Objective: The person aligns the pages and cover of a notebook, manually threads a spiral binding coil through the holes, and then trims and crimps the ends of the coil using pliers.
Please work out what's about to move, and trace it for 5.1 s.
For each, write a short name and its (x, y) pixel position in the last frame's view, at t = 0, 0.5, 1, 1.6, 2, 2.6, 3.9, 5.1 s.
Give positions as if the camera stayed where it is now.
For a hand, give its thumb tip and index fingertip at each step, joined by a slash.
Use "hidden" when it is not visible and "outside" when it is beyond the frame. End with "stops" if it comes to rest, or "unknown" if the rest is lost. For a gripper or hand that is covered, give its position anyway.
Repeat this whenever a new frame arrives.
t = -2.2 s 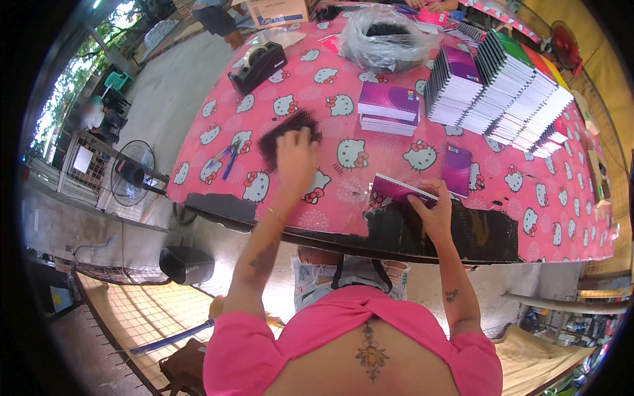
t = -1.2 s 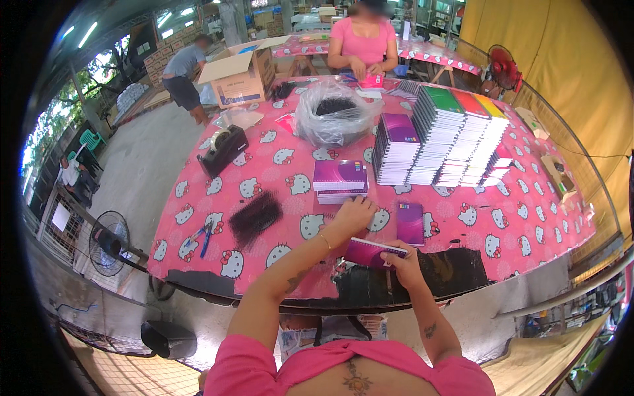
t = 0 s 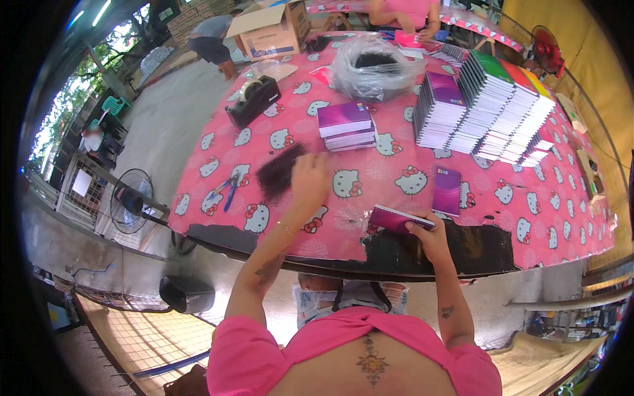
purple notebook: (398, 221) (383, 221) (382, 221) (382, 221) (383, 222) (383, 222) (377, 225) (384, 226)
black spiral binding coil: hidden hidden (335, 221) (336, 209) (347, 205) (360, 207) (369, 211) (371, 210)
left hand: (327, 168)/(324, 156) (301, 164)/(294, 160) (344, 218)/(348, 208) (346, 207)/(344, 210) (357, 208)/(359, 202) (362, 215)/(362, 198) (360, 216)/(360, 200) (375, 247)/(366, 206)
right hand: (408, 226)/(407, 216) (393, 226)/(391, 215) (390, 228)/(388, 216) (389, 230)/(387, 219) (390, 230)/(388, 218) (389, 228)/(388, 218) (383, 228)/(381, 217) (384, 227)/(381, 217)

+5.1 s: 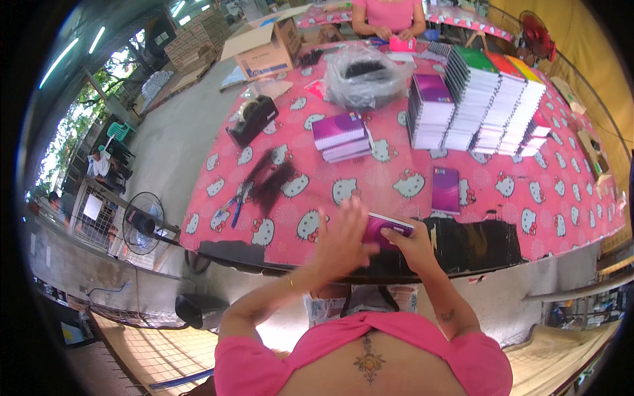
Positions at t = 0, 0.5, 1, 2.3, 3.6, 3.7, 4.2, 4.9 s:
purple notebook: (384, 230) (374, 227) (375, 227) (342, 249) (337, 241) (339, 241) (354, 247) (336, 237)
black spiral binding coil: (371, 215) (363, 216) (357, 214) (323, 240) (326, 230) (327, 230) (329, 236) (329, 225)
left hand: (378, 251)/(365, 212) (377, 253)/(362, 217) (383, 257)/(367, 220) (367, 264)/(349, 232) (362, 260)/(352, 231) (358, 252)/(352, 227) (358, 247)/(352, 226) (364, 259)/(356, 230)
right hand: (384, 230)/(381, 221) (379, 229)/(375, 220) (379, 237)/(375, 224) (350, 255)/(343, 241) (350, 250)/(344, 234) (349, 251)/(344, 234) (363, 251)/(360, 243) (362, 244)/(362, 244)

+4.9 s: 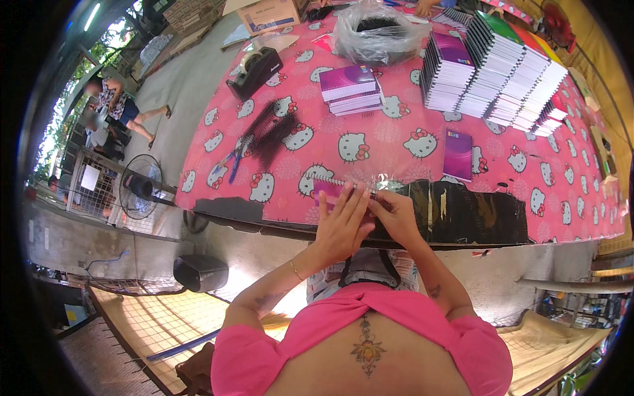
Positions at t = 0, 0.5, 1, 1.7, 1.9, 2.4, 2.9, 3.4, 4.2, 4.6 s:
purple notebook: (342, 195) (363, 203) (368, 209) (374, 192) (372, 194) (381, 196) (382, 195) (382, 195) (453, 154) (453, 152)
blue-handled pliers: (234, 158) (234, 158) (234, 158) (230, 164) (235, 166) (340, 201) (340, 200) (335, 183) (308, 163) (308, 163)
black spiral binding coil: (335, 181) (362, 192) (371, 194) (358, 197) (356, 199) (364, 196) (369, 201) (369, 201) (438, 154) (438, 153)
left hand: (370, 220)/(364, 188) (361, 196)/(358, 191) (368, 203)/(364, 195) (236, 169)/(222, 157) (248, 176)/(246, 175) (341, 186)/(345, 197) (341, 185)/(344, 199) (331, 187)/(330, 180) (346, 105)/(353, 94) (366, 126)/(374, 115)
right hand: (368, 204)/(369, 204) (381, 201)/(376, 191) (380, 194)/(384, 190) (388, 219)/(376, 206) (387, 220)/(376, 207) (389, 223)/(380, 207) (390, 222)/(380, 207) (392, 221)/(382, 206) (443, 179)/(450, 158) (444, 177)/(448, 164)

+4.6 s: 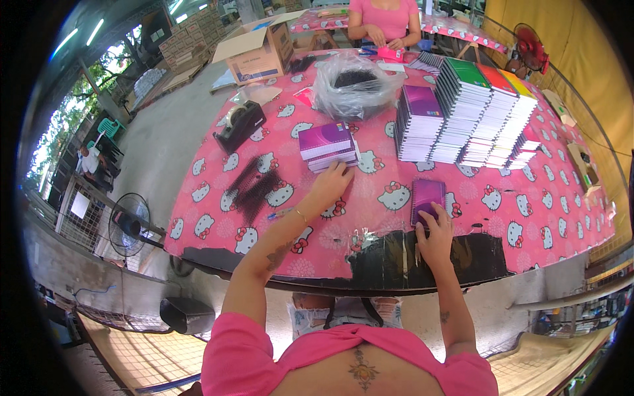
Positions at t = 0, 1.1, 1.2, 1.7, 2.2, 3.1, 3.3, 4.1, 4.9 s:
purple notebook: (325, 137) (368, 235) (368, 236) (372, 232) (378, 238) (356, 243) (357, 245) (362, 248) (367, 246)
black spiral binding coil: hidden hidden hidden (326, 221) (343, 230) (308, 236) (308, 236) (330, 237) (346, 236)
left hand: (345, 181)/(353, 170) (270, 193)/(267, 188) (274, 189)/(271, 181) (339, 229)/(336, 209) (351, 245)/(354, 226) (316, 242)/(316, 232) (318, 243)/(318, 232) (336, 245)/(334, 234) (345, 243)/(348, 231)
right hand: (420, 225)/(424, 213) (376, 243)/(379, 234) (376, 244)/(377, 236) (374, 241)/(372, 234) (370, 244)/(369, 236) (363, 253)/(358, 241) (361, 255)/(358, 244) (367, 255)/(363, 242) (371, 254)/(367, 240)

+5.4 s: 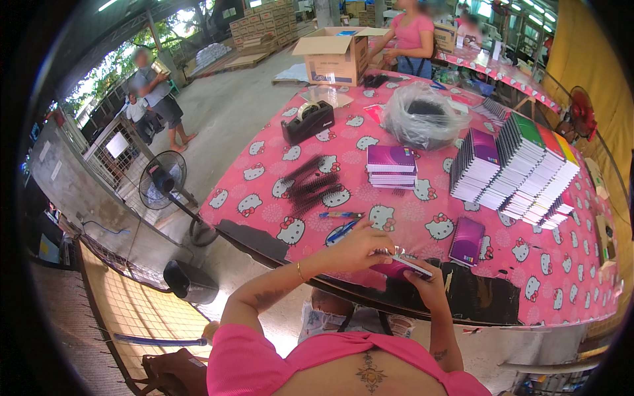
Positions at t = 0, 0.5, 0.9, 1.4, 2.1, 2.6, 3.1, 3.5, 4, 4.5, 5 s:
purple notebook: (399, 267) (399, 266) (401, 262) (398, 265) (381, 258) (404, 265) (402, 266) (419, 253) (412, 262) stops
blue-handled pliers: (343, 222) (343, 222) (343, 222) (343, 222) (343, 222) (343, 222) (343, 222) (348, 222) (374, 259) (372, 257) (369, 256)
black spiral binding coil: (390, 254) (389, 251) (390, 249) (391, 257) (377, 249) (403, 258) (406, 259) (406, 254) (397, 261) (398, 264) (398, 267)
left hand: (388, 262)/(391, 252) (390, 262)/(392, 247) (395, 269)/(393, 228) (399, 276)/(401, 237) (397, 289)/(400, 257) (401, 264)/(403, 257) (402, 268)/(407, 258) (356, 227)/(359, 211) (381, 246)/(383, 255) stops
right hand: (405, 274)/(403, 263) (405, 273)/(404, 261) (401, 269)/(400, 258) (395, 268)/(394, 259) (387, 268)/(388, 258) (415, 271)/(414, 258) (413, 264)/(415, 258) (413, 281)/(413, 264) (407, 289)/(405, 272) unknown

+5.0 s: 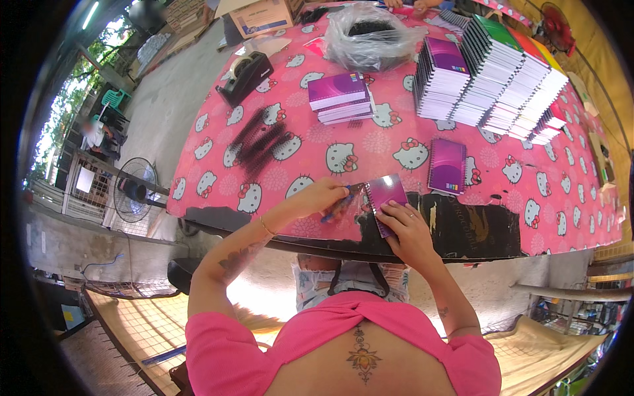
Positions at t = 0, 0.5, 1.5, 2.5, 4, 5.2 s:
purple notebook: (388, 202) (393, 196) (450, 167) stops
purple notebook: hidden hidden hidden (392, 200) (383, 199) (378, 212)
blue-handled pliers: (341, 202) (328, 192) (304, 174) stops
black spiral binding coil: (373, 209) (381, 201) (433, 166) stops
black spiral binding coil: hidden hidden hidden hidden (340, 185) (362, 197)
left hand: (348, 192)/(349, 198) (333, 157)/(335, 148) (424, 153)/(422, 135) (274, 122)/(272, 121) (344, 184)/(345, 177) (375, 211)/(358, 167)
right hand: (388, 234)/(381, 214) (398, 224)/(392, 206) (465, 176)/(470, 164) (409, 204)/(416, 191) (392, 206)/(390, 193) (381, 212)/(379, 199)

